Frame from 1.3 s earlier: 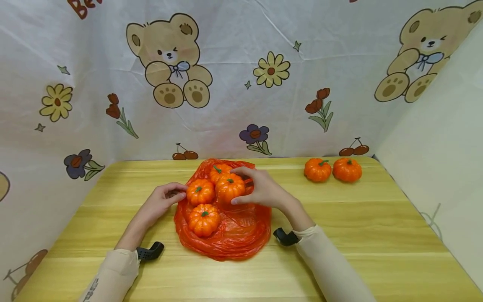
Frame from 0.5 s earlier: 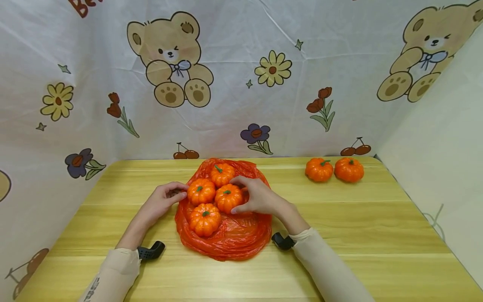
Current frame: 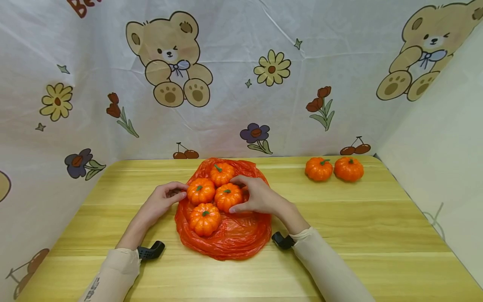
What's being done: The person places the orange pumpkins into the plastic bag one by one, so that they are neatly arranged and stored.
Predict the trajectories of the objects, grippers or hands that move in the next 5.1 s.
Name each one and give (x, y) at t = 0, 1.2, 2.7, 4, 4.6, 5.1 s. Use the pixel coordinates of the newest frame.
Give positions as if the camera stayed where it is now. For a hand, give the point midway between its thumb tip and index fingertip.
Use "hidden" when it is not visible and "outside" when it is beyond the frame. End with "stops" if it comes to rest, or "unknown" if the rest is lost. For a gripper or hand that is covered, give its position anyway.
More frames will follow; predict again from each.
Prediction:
small orange pumpkin: (349, 169) (349, 169) (349, 169) (349, 170) (350, 158) (337, 154)
right hand: (232, 198) (284, 167) (360, 153) (353, 167) (355, 156) (342, 152)

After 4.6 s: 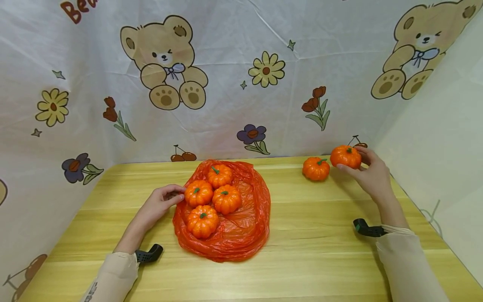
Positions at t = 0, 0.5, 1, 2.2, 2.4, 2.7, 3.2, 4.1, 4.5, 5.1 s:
small orange pumpkin: (346, 158) (332, 153) (305, 152) (250, 173) (249, 175) (248, 181) stops
right hand: (351, 156) (338, 151) (309, 151) (252, 171) (251, 174) (250, 180) (250, 179) (256, 179) (269, 167) (293, 160)

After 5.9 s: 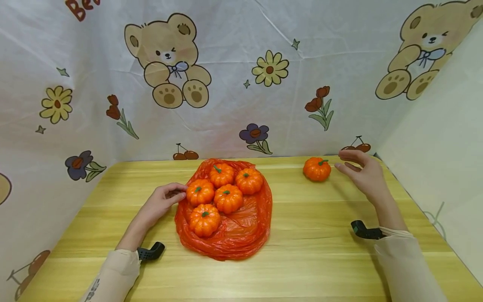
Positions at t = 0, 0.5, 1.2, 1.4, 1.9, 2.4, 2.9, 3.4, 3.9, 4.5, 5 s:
small orange pumpkin: (317, 169) (317, 169) (312, 173) (312, 173) (311, 173) (301, 173) (288, 188) (271, 202) (260, 211) (251, 217) (250, 216)
right hand: (343, 159) (330, 164) (318, 171) (317, 172) (316, 171) (306, 173) (291, 188) (274, 202) (262, 211) (253, 216) (252, 216)

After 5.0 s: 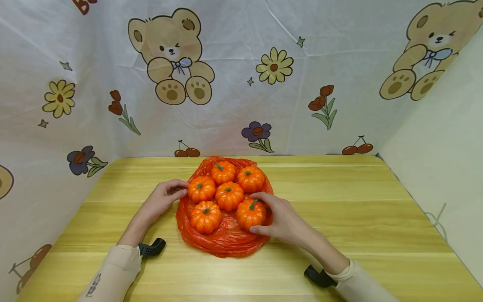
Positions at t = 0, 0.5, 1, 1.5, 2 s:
right hand: (253, 214) (252, 214) (252, 212) (271, 187) (296, 180)

